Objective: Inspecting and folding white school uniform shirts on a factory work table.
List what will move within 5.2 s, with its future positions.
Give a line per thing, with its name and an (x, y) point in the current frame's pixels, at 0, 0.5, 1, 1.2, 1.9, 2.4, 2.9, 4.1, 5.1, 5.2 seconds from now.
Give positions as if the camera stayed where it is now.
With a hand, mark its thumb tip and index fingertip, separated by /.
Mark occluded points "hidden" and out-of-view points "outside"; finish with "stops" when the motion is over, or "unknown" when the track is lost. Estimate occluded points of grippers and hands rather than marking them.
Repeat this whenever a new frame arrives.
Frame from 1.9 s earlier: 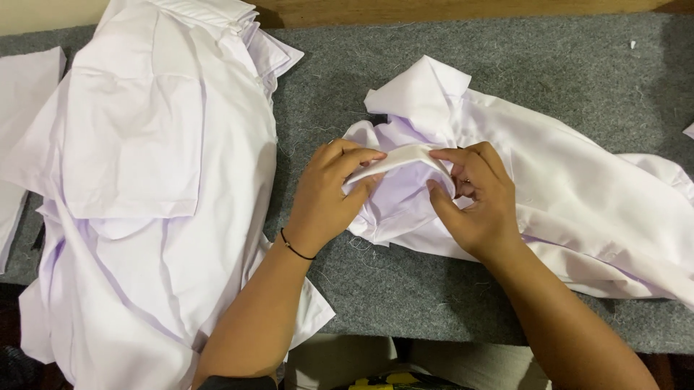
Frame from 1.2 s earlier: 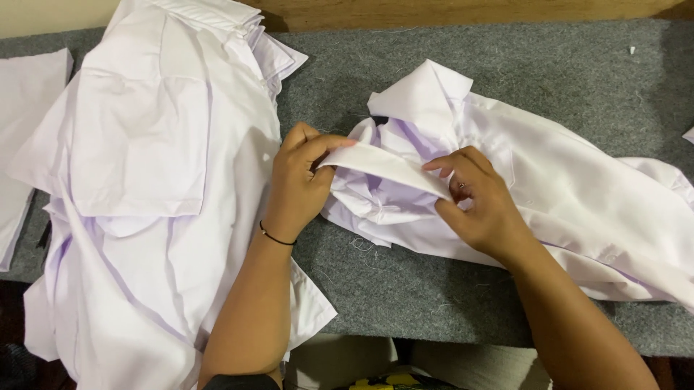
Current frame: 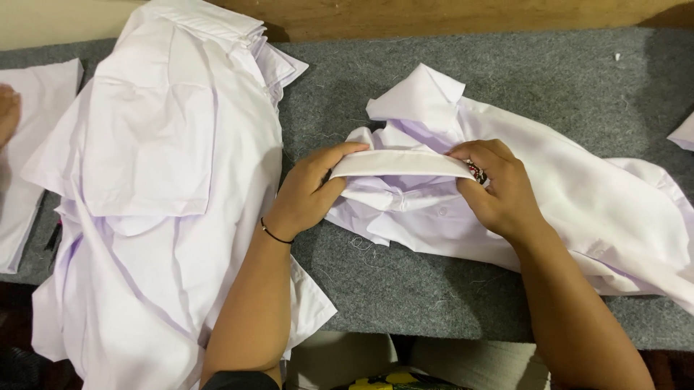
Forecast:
white school shirt with pocket badge: (537, 195) (525, 236) (538, 259) (549, 260) (456, 264) (428, 245) (434, 246) (410, 259) stops
left hand: (337, 178)/(364, 149) (380, 244)/(363, 189) (371, 207)/(370, 160) (349, 205)/(328, 199) (229, 132)/(266, 128) (340, 233)/(332, 223) (371, 296)/(374, 277) (440, 151)/(426, 152) (427, 163)/(421, 168) (428, 162)/(420, 167)
right hand: (467, 178)/(451, 159) (494, 166)/(498, 152) (543, 227)/(543, 178) (604, 183)/(612, 171) outside (578, 169)/(606, 190) (534, 278)/(540, 274) (463, 142)/(455, 138) (450, 135)/(457, 133) (450, 131)/(460, 129)

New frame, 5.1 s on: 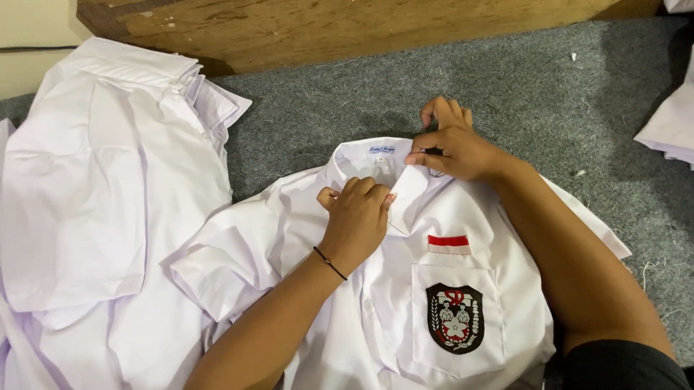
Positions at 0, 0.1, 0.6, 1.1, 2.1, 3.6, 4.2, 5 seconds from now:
left hand: (389, 197)/(385, 200) (389, 196)/(384, 200) (388, 195)/(387, 195) (363, 189)/(373, 185) (359, 186)/(345, 187) (346, 151)/(333, 142) (407, 209)/(407, 176) (408, 207)/(406, 176)
right hand: (410, 162)/(419, 158) (410, 159)/(421, 153) (407, 170)/(415, 166) (407, 162)/(409, 157) (358, 202)/(375, 199) (396, 150)/(410, 142) (394, 140)/(414, 122) (407, 134)/(433, 110)

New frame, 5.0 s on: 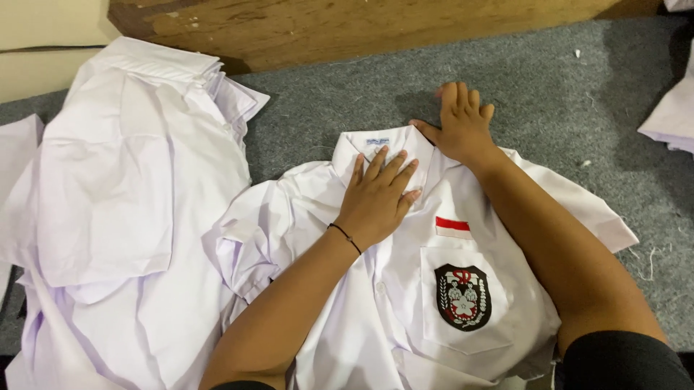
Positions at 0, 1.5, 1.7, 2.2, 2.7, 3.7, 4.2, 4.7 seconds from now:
white school shirt with pocket badge: (393, 282) (391, 280) (391, 281) (391, 281) (392, 281) (394, 276) (394, 268) (405, 221)
left hand: (417, 191)/(414, 163) (411, 195)/(405, 199) (410, 197)/(401, 206) (413, 193)/(410, 168) (413, 192)/(410, 171) (373, 167)/(369, 165) (339, 187)/(313, 134) (270, 133)/(264, 130)
right hand: (415, 124)/(440, 102) (352, 179)/(351, 175) (345, 174)/(342, 157) (353, 119)/(340, 123) (356, 137)/(346, 135) (420, 137)/(427, 134) (420, 120)/(423, 114) (447, 43)/(470, 27)

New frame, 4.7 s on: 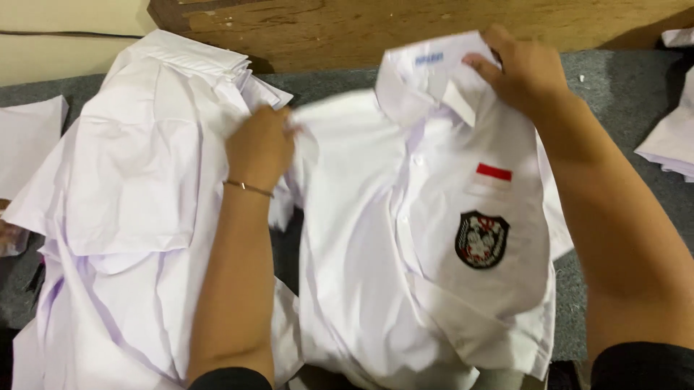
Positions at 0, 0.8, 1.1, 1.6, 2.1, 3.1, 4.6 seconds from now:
white school shirt with pocket badge: (418, 222) (410, 238) (396, 247) (389, 247) (398, 228) (411, 262) (410, 251)
left hand: (296, 130)/(290, 127) (335, 305)/(324, 263) (252, 281)/(266, 266) (297, 318)/(288, 265) (264, 269)/(273, 238) (308, 375)/(307, 325) (485, 388)/(512, 386)
right hand: (468, 59)/(489, 46) (503, 280)/(521, 267) (592, 226)/(586, 252) (488, 256)/(484, 255) (534, 219)/(512, 150) (524, 322)/(500, 299) (539, 154)/(536, 155)

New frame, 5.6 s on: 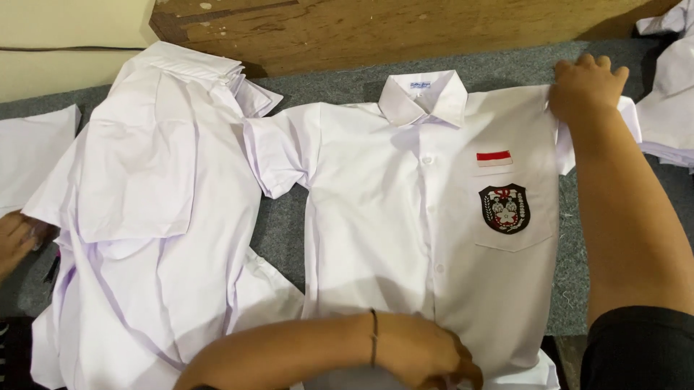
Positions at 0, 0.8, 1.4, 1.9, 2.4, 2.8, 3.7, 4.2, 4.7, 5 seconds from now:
white school shirt with pocket badge: (432, 233) (430, 220) (410, 212) (409, 208) (407, 205) (402, 201) (412, 216) (415, 214) (424, 222) (429, 232)
left hand: (452, 389)/(473, 382) (338, 107)/(334, 109) (328, 141)/(324, 106) (487, 348)/(541, 337) (488, 334)/(483, 324) (419, 327)/(397, 319) (524, 350)/(543, 365) (506, 381)/(542, 382) (510, 357)/(526, 366) outside
right hand: (560, 83)/(561, 71) (471, 86)/(473, 86) (432, 110)/(437, 87) (513, 128)/(502, 127) (529, 128)/(516, 121) (533, 131)/(538, 120) (494, 159)/(505, 161) (512, 181)/(514, 168) (543, 252)/(533, 251) (550, 321)/(542, 317)

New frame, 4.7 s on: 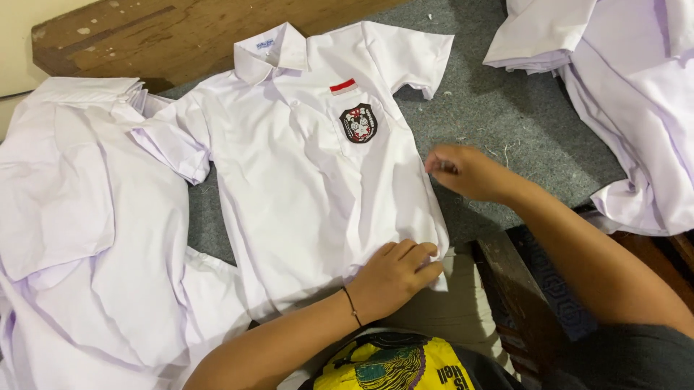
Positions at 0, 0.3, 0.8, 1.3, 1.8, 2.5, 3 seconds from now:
white school shirt with pocket badge: (323, 173) (324, 178) (327, 182) (323, 181) (329, 183) (334, 176) (337, 175)
left hand: (421, 265)/(432, 267) (440, 278)/(448, 285) (439, 314)/(441, 295) (413, 279)/(415, 275) (459, 309)/(465, 291) (491, 365)/(483, 331) (423, 156)/(434, 152)
right hand: (434, 174)/(428, 176) (444, 225)/(441, 225) (436, 204)/(434, 190) (427, 202)/(428, 190) (445, 195)/(445, 196) (460, 216)/(461, 200) (470, 261)/(474, 228)

